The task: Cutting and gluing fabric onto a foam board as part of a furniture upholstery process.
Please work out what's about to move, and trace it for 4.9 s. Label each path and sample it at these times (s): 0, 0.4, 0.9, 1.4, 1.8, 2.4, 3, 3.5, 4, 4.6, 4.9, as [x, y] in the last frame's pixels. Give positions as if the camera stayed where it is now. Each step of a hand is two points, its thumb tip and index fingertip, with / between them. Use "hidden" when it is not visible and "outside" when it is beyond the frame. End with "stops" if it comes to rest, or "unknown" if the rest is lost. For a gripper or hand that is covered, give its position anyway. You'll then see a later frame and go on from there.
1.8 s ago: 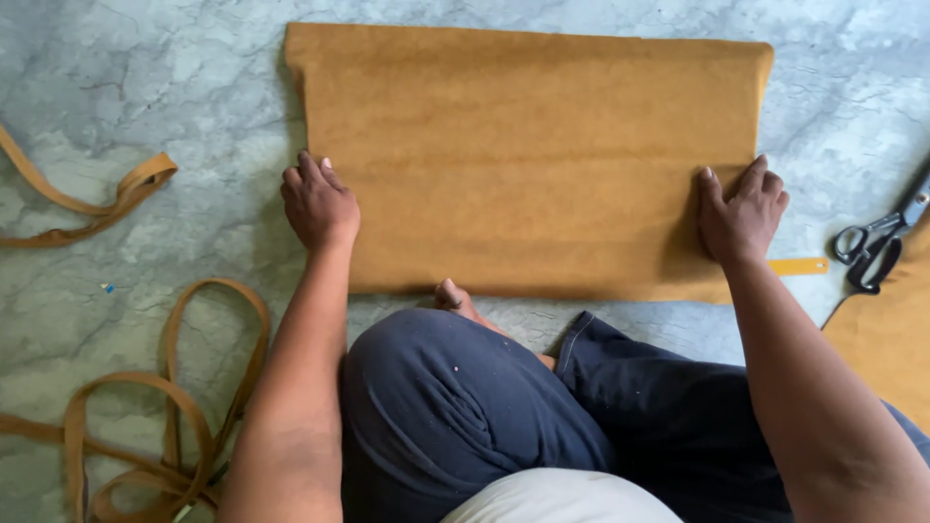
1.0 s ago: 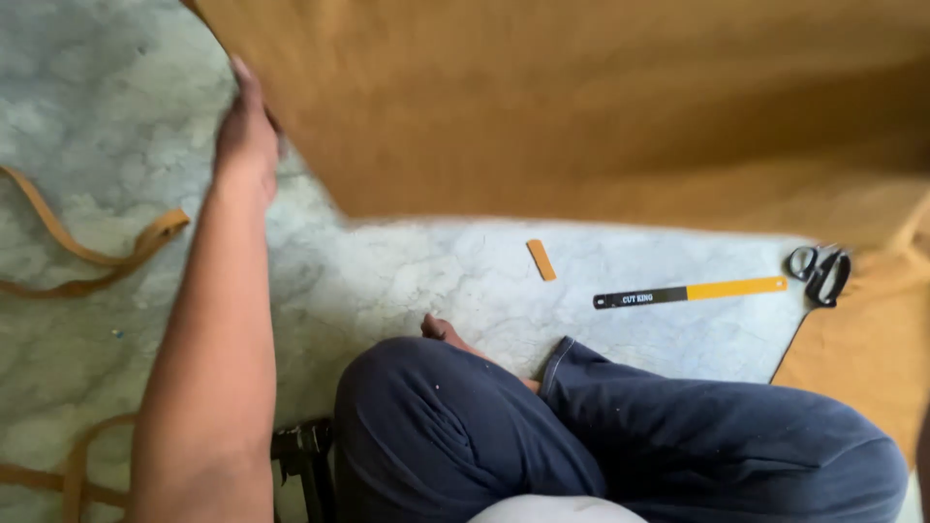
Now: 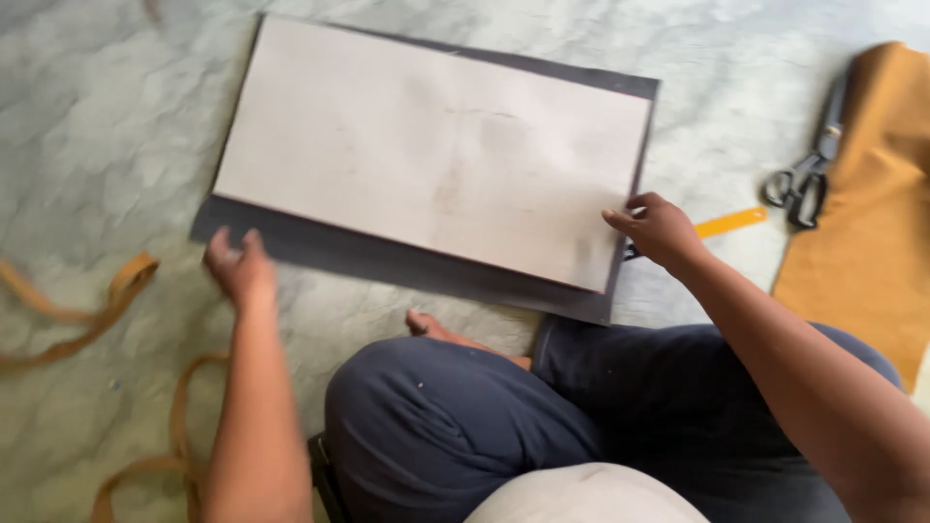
tan fabric sheet with dark grey backing: [429, 182] [415, 164] stops
white-faced pink foam board: [433, 153] [456, 146] [442, 153] [456, 152] [454, 153] [461, 163] [480, 168] [503, 168] [475, 156] [457, 145] [435, 151]
left hand: [245, 236]/[216, 231] [248, 152]/[200, 157] [222, 161]/[210, 156] [223, 182]/[225, 174] [247, 221]/[231, 211] [244, 229]/[221, 219] [242, 114]/[227, 119] unknown
right hand: [603, 211]/[628, 207] [611, 201]/[636, 198] [619, 194]/[637, 182] [633, 167]/[623, 183] [655, 149]/[632, 159] [665, 150]/[641, 165] [660, 141]/[647, 158] [675, 141]/[671, 164] [633, 137]/[634, 161] [636, 144]/[628, 165] [632, 140]/[611, 161]

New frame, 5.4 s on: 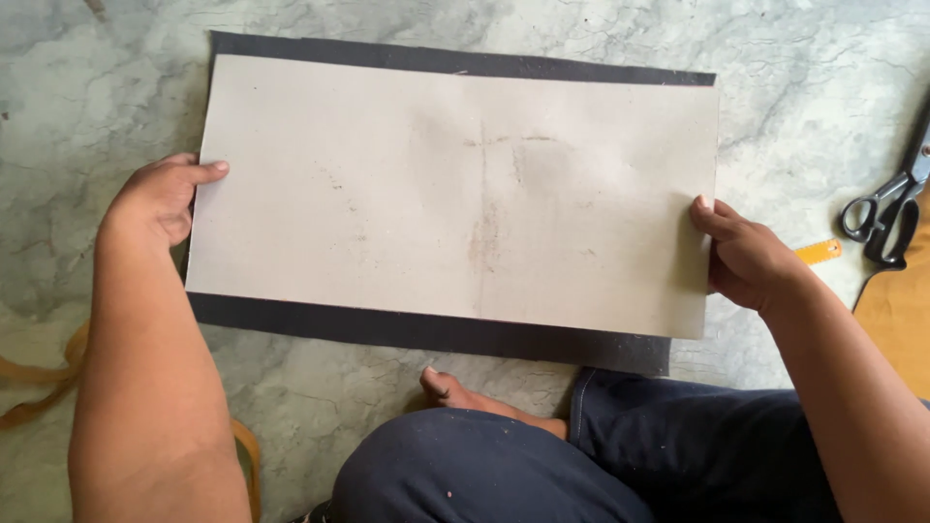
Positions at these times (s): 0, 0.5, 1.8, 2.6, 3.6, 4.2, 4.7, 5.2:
white-faced pink foam board: [458, 196] [437, 195] [468, 194] [412, 202] [417, 204] [415, 205] [407, 208] [407, 213]
left hand: [223, 164]/[225, 164] [200, 165]/[199, 157] [208, 141]/[202, 135] [142, 161]/[152, 161] [128, 157]/[144, 155] [124, 158]/[124, 155] [129, 164]/[139, 157] [142, 182]/[132, 163]
right hand: [705, 197]/[681, 204] [684, 206]/[663, 215] [668, 231]/[670, 233] [634, 265]/[654, 239] [667, 273]/[654, 237] [661, 275]/[652, 237] [646, 277]/[640, 241] [642, 276]/[641, 243]

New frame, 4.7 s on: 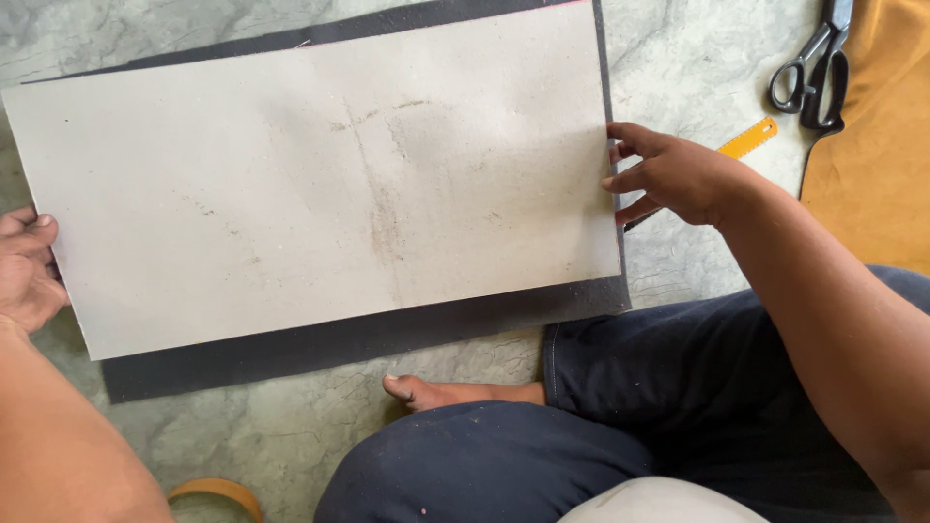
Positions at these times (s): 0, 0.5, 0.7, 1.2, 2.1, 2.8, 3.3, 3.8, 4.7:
white-faced pink foam board: [327, 177] [332, 181] [339, 177] [340, 175] [351, 160] [410, 162] [406, 151] [407, 155] [394, 139]
left hand: [51, 218]/[61, 206] [76, 230]/[62, 213] [85, 228]/[70, 214] [90, 229]/[63, 214] [88, 228]/[56, 210] [142, 230]/[118, 215] [133, 227]/[125, 213] [155, 232]/[142, 211] [242, 319]/[168, 326]
right hand: [602, 177]/[594, 134] [599, 178]/[598, 134] [601, 174]/[602, 131] [597, 168]/[609, 118] [617, 165]/[628, 111] [644, 134]/[652, 82] [662, 119]/[682, 58] [664, 120]/[685, 57] [716, 83]/[741, 39]

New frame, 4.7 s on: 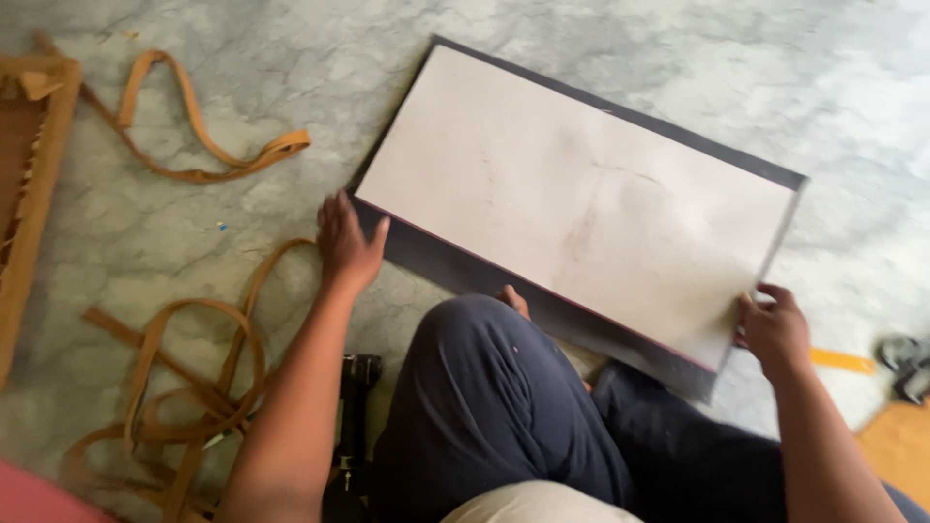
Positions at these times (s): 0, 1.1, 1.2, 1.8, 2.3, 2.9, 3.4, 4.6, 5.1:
white-faced pink foam board: [573, 200] [453, 189] stops
glue bottle with green cap: hidden outside outside outside [927, 271] [644, 141] [645, 169] [656, 165] [649, 153]
left hand: [384, 224]/[337, 192] [504, 303]/[506, 259] [593, 299]/[609, 253] [566, 263]/[575, 222] [583, 267]/[585, 225] [556, 261]/[582, 229] [557, 254]/[583, 227] stops
right hand: [736, 295]/[752, 287] [565, 375]/[581, 378] [585, 389]/[593, 381] outside [920, 298]/[906, 297] [641, 176]/[671, 155] [634, 213]/[658, 200] [644, 203]/[668, 195] [644, 191]/[664, 177]

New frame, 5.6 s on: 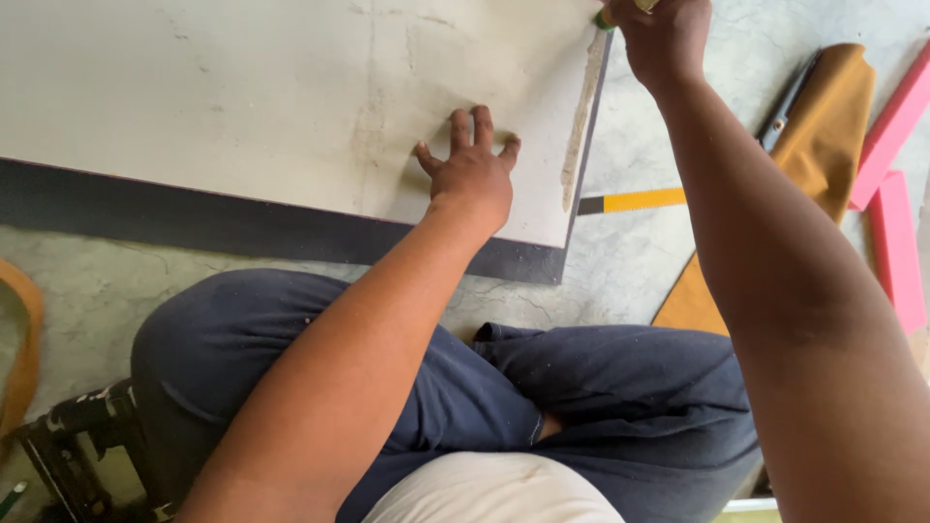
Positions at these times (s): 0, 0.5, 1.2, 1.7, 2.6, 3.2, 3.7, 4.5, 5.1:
glue bottle with green cap: [627, 118] [617, 181] [619, 194] [610, 242] outside [629, 232] [685, 186] [677, 189] [670, 183]

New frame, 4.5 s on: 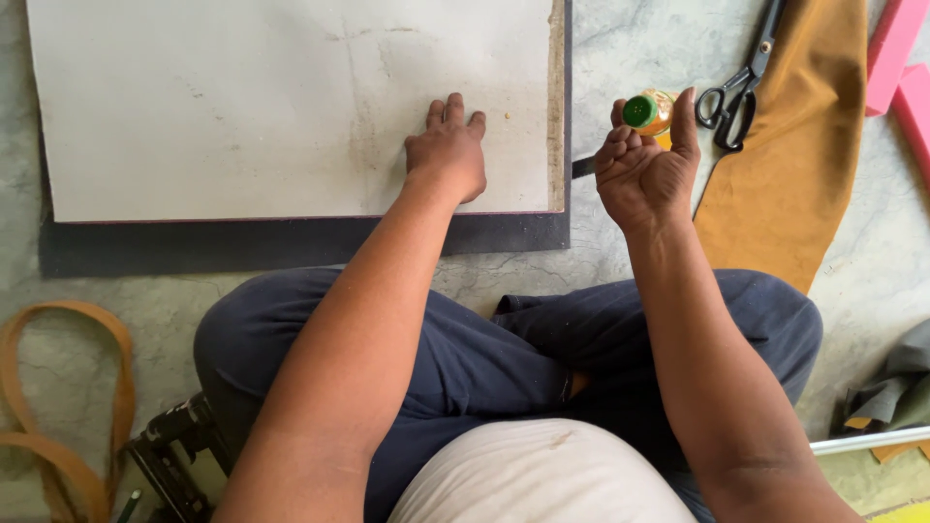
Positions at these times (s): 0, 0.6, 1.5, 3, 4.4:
tan fabric sheet with dark grey backing: [302, 119] [302, 119] [302, 119] [302, 119] [289, 91]
glue bottle with green cap: [650, 113] [644, 109] [646, 122] [711, 67] [711, 67]
left hand: [455, 167]/[476, 110] [455, 165]/[476, 108] [449, 164]/[469, 109] [439, 167]/[459, 99] [448, 179]/[451, 96]
right hand: [698, 89]/[634, 107] [694, 80]/[636, 102] [649, 111]/[657, 124] [550, 133]/[559, 138] [556, 127]/[554, 132]

